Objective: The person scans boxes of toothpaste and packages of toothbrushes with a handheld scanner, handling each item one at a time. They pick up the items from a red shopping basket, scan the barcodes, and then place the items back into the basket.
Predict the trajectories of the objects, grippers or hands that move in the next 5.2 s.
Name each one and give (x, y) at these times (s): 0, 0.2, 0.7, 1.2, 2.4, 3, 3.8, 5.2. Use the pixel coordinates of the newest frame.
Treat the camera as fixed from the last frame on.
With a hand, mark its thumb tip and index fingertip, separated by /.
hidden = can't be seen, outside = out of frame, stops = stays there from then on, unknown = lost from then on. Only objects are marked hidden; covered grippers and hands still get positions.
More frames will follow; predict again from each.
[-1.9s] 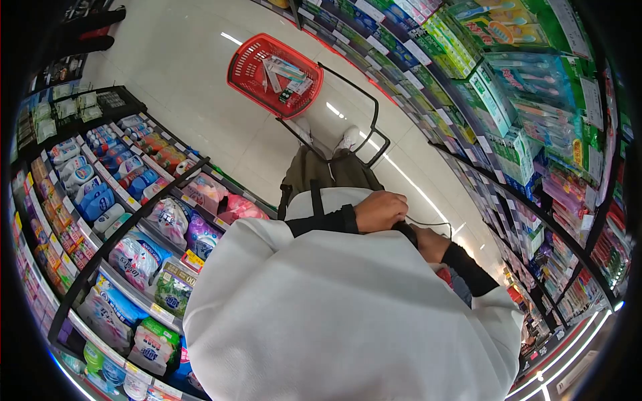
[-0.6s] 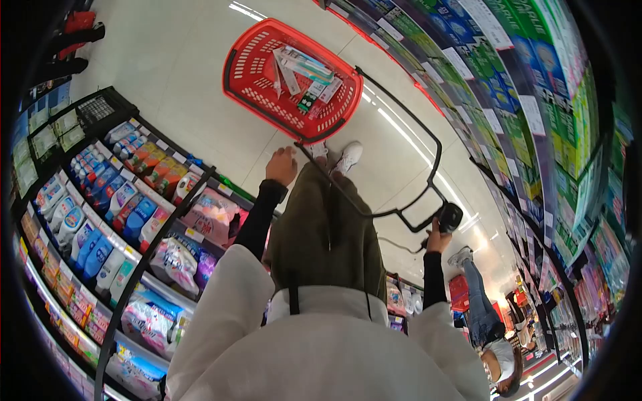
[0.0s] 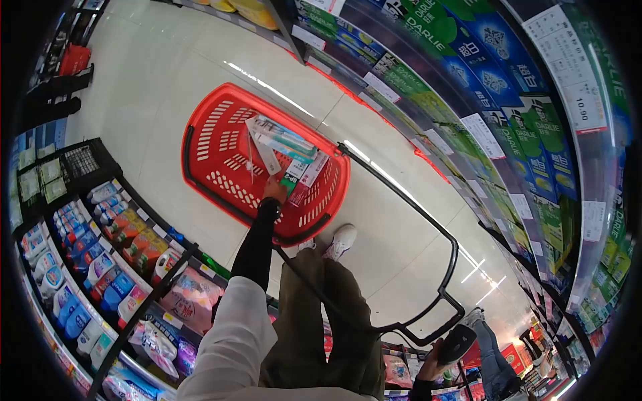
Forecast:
black handheld barcode scanner: (456, 344) (452, 341) (451, 335) outside hidden hidden hidden hidden
green and white toothpaste box: (299, 170) (300, 168) (267, 198) hidden hidden hidden hidden hidden
left hand: (285, 184)/(274, 174) (294, 185)/(276, 178) (262, 217)/(241, 209) unknown
right hand: (439, 342)/(456, 336) (436, 337)/(451, 332) (434, 339)/(444, 334) outside unknown

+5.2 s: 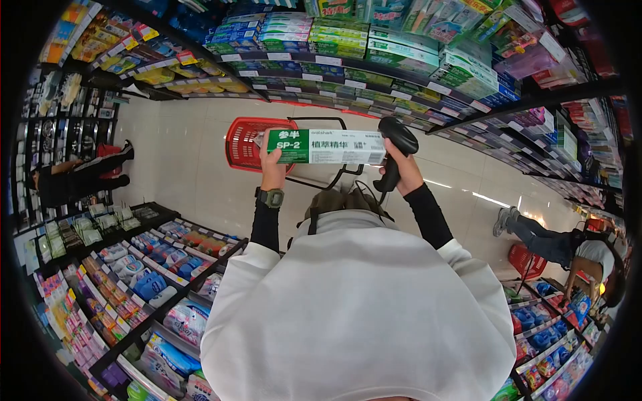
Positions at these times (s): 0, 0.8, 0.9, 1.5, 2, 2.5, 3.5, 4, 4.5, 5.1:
black handheld barcode scanner: (397, 137) (435, 173) (444, 175) (485, 167) (504, 171) (504, 196) (550, 174) (513, 184) (467, 184) (419, 156)
red shopping basket with black pull handle: (256, 145) (256, 145) (256, 145) (273, 144) (265, 146) (278, 148) (332, 162) (342, 166) (316, 160) (289, 153)
green and white toothpaste box: (325, 146) (378, 162) (390, 164) (446, 157) (466, 155) (467, 176) (524, 166) (479, 187) (422, 191) (372, 167)
left hand: (277, 146)/(278, 130) (341, 158)/(351, 134) (363, 162)/(365, 140) (383, 153)/(374, 140) (369, 163)/(359, 161) (366, 169)/(362, 165) (427, 186)/(423, 177) (447, 209)/(441, 203) (416, 198)/(409, 197) (389, 203)/(387, 192)
right hand: (388, 141)/(384, 136) (417, 176)/(419, 170) (427, 176)/(427, 173) (475, 165)/(472, 164) (497, 167)/(490, 165) (500, 190)/(492, 187) (547, 174)/(539, 169) (507, 185)/(500, 183) (458, 186)/(454, 182) (406, 161)/(408, 159)

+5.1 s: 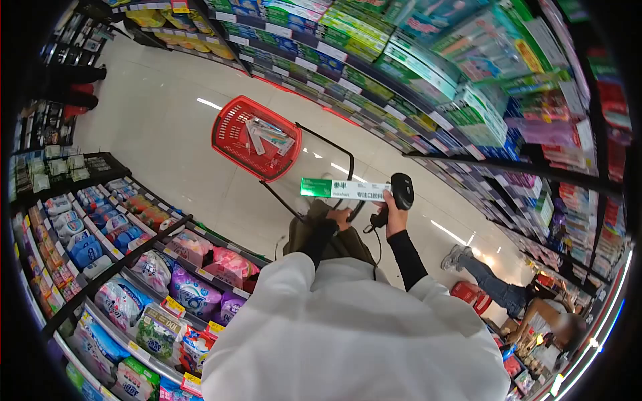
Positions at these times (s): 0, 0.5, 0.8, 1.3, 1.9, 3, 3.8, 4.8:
black handheld barcode scanner: (401, 191) (389, 170) (341, 173) (279, 180) (270, 195) (286, 162) stops
green and white toothpaste box: (345, 189) (330, 192) (289, 197) (238, 169) (254, 151) (274, 142) (253, 124) (253, 124)
bunch of toothbrush blister packs: (263, 135) (263, 135) (263, 135) (263, 135) (263, 135) (263, 135) (272, 149) (275, 146)
left hand: (350, 225)/(350, 211) (297, 186)/(312, 184) (281, 215)/(289, 200) (239, 194)/(233, 184) (255, 179)/(244, 164) (282, 158)/(274, 149) (266, 141)/(262, 138) (274, 131)/(264, 137)
right hand: (385, 193)/(387, 190) (371, 178)/(373, 168) (326, 179)/(330, 178) (266, 183)/(269, 189) (258, 206)/(263, 205) (278, 170)/(284, 167) stops

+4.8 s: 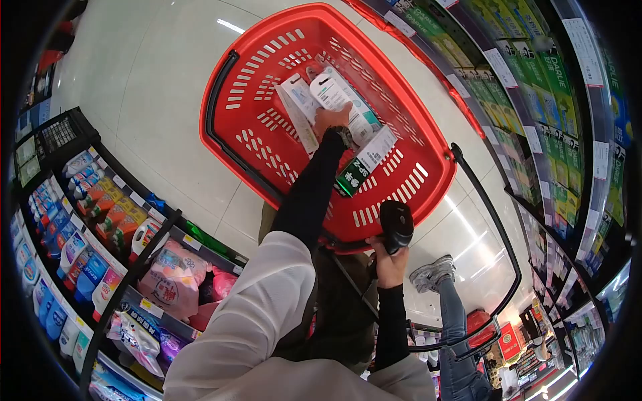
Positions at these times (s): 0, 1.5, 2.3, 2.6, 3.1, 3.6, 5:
black handheld barcode scanner: (396, 225) (500, 318) (503, 337) (512, 313) (519, 300) outside hidden
red shopping basket with black pull handle: (327, 126) (332, 176) outside hidden hidden hidden hidden
bunch of toothbrush blister packs: (323, 106) (268, 159) (304, 122) (271, 95) (241, 98) (63, 121) hidden
left hand: (351, 106)/(325, 110) (280, 159)/(277, 141) (313, 123)/(301, 128) (280, 95)/(266, 102) (249, 101)/(238, 113) (118, 122)/(143, 95) unknown
right hand: (374, 238)/(375, 239) (487, 321)/(487, 319) (488, 340)/(495, 332) (498, 317)/(503, 307) (503, 310)/(511, 311) outside/(515, 400) unknown

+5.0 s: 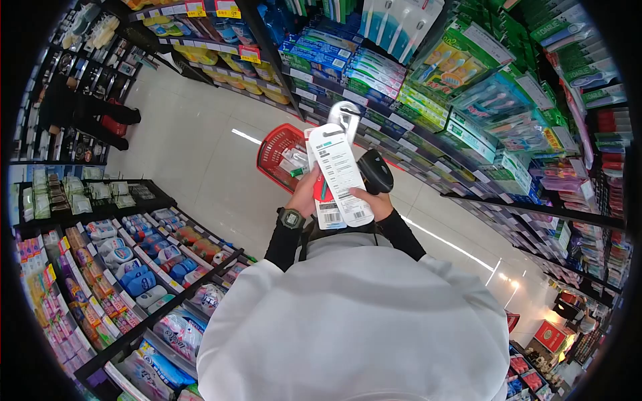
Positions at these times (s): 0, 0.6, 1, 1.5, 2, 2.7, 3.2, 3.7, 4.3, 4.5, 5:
black handheld barcode scanner: (375, 171) (338, 165) (350, 140) (349, 161) (345, 164) (356, 170) (350, 173) (345, 175) (368, 180) (370, 182) (359, 176)
bunch of toothbrush blister packs: (337, 172) (325, 138) (317, 168) (320, 177) (313, 179) (327, 179) (322, 185) (319, 192) (330, 181) (333, 184) (328, 199)
left hand: (318, 166)/(330, 162) (321, 160)/(327, 152) (315, 173)/(317, 160) (314, 176)/(318, 174) (299, 171)/(297, 163) (306, 173)/(306, 164) (301, 182)/(298, 170) (302, 190)/(310, 185) (324, 186)/(324, 175) (328, 194)/(328, 181) (331, 201)/(334, 200)
right hand: (351, 194)/(352, 172) (334, 176)/(344, 155) (329, 157)/(332, 144) (326, 178)/(325, 168) (323, 182)/(319, 171) (335, 177)/(325, 174) (334, 179)/(324, 178) (327, 187)/(325, 188) (343, 188)/(348, 180) (345, 188)/(348, 180) (340, 185)/(345, 180)

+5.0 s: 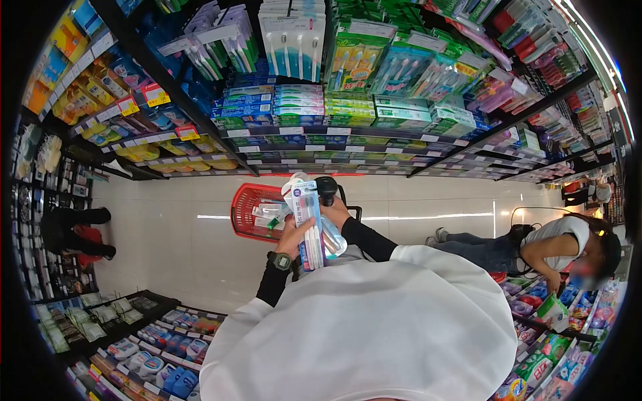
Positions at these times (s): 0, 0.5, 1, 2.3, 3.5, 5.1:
black handheld barcode scanner: (325, 189) (352, 183) (354, 207) (344, 203) (385, 196) (387, 198)
bunch of toothbrush blister packs: (310, 223) (263, 224) (240, 258) (255, 224) (269, 202) (269, 202)
white-backed toothbrush pack: hidden hidden (266, 208) (266, 208) (258, 211) (246, 201)
left hand: (312, 220)/(315, 219) (267, 224)/(267, 224) (245, 253)/(234, 249) (263, 222)/(250, 221) (262, 216)/(261, 222) (261, 202)/(259, 197)
right hand: (314, 204)/(315, 199) (348, 196)/(353, 192) (361, 219)/(361, 204) (340, 217)/(343, 214) (377, 205)/(380, 201) (381, 209)/(384, 211)

